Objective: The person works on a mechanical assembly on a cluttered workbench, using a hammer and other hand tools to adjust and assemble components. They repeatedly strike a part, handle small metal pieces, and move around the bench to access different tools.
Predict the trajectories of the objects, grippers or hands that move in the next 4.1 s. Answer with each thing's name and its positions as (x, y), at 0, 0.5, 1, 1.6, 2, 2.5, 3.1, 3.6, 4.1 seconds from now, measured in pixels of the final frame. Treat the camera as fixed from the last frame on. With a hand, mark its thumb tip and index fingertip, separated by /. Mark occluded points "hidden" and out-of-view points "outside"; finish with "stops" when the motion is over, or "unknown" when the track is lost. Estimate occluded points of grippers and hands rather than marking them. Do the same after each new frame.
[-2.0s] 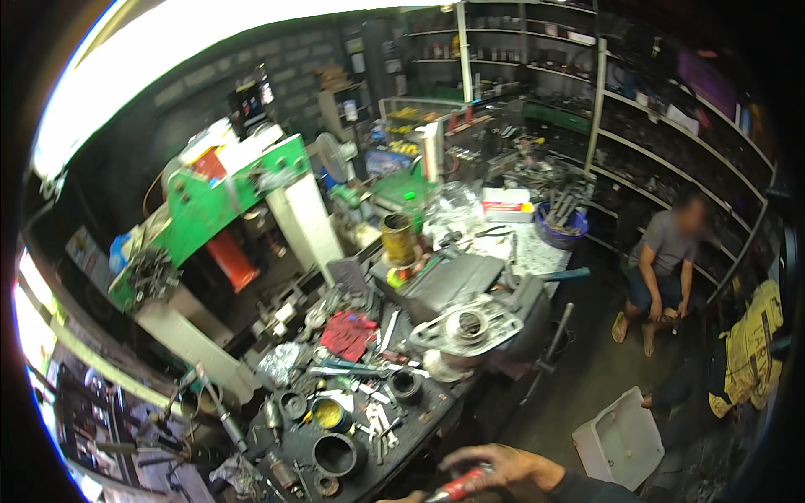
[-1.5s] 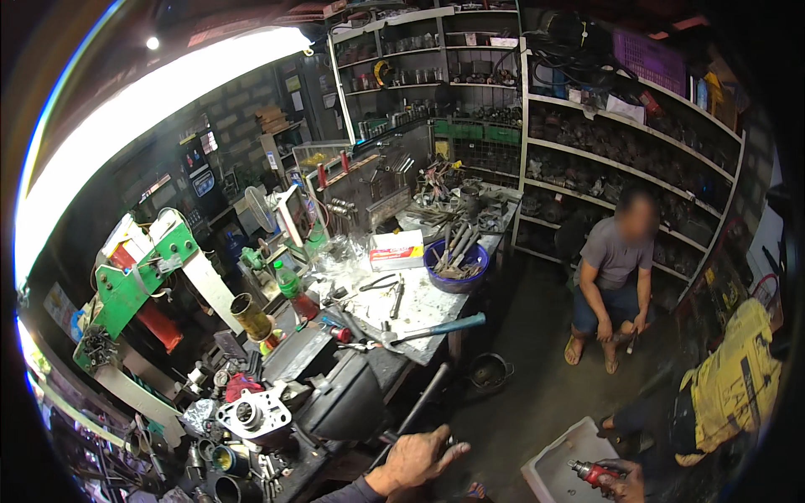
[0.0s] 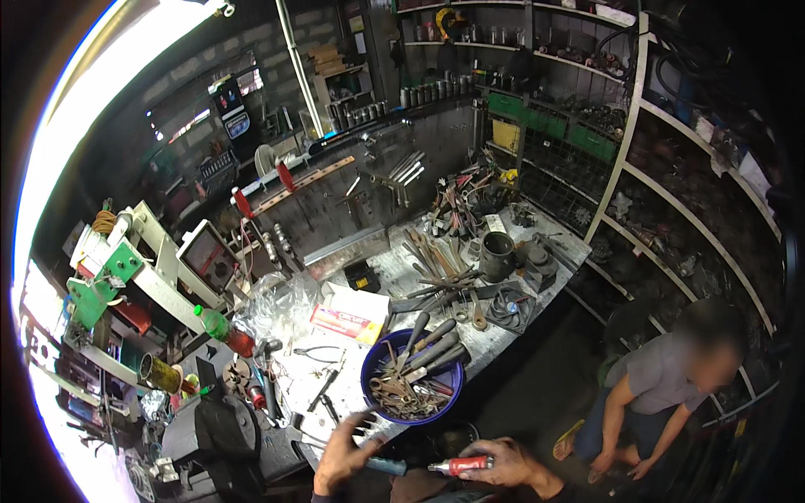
red manual impact driver: (465, 465) (394, 448) hidden hidden hidden outside outside hidden (96, 435)
claw hammer with blue handle: (367, 462) (367, 462) (367, 462) (367, 462) (367, 462) (367, 462) (367, 462) (367, 462) (348, 441)
short steel socket bit: hidden hidden hidden (353, 124) (369, 210) outside outside outside hidden
left hand: (383, 440)/(372, 410) (421, 446)/(413, 433) (415, 466)/(402, 473) (432, 465)/(424, 474) (401, 478)/(397, 482) outside outside unknown
right hand: (460, 476)/(461, 457) (437, 308)/(436, 293) (359, 129)/(356, 109) (355, 130)/(351, 117) (369, 218)/(370, 205) outside outside (259, 452)/(259, 440) (348, 441)/(353, 428)

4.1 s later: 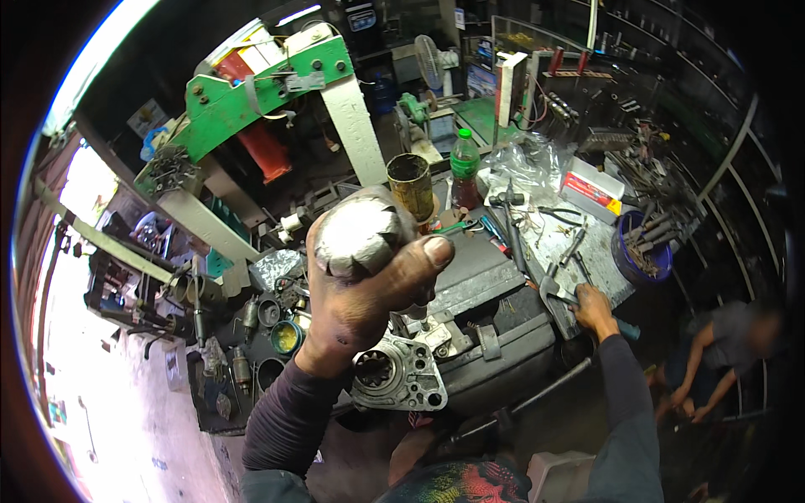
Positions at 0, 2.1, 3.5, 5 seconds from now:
red manual impact driver: (365, 245) (447, 288) (480, 272) (406, 265)
claw hammer with blue handle: (579, 306) (555, 217) (549, 215) (477, 263)
left hand: (444, 239)/(413, 245) (458, 343)/(462, 313) (492, 325)/(497, 295) (404, 316)/(420, 293)
right hand: (571, 308)/(579, 295) (418, 268)/(492, 219) (442, 272)/(524, 213) (436, 313)/(419, 250)

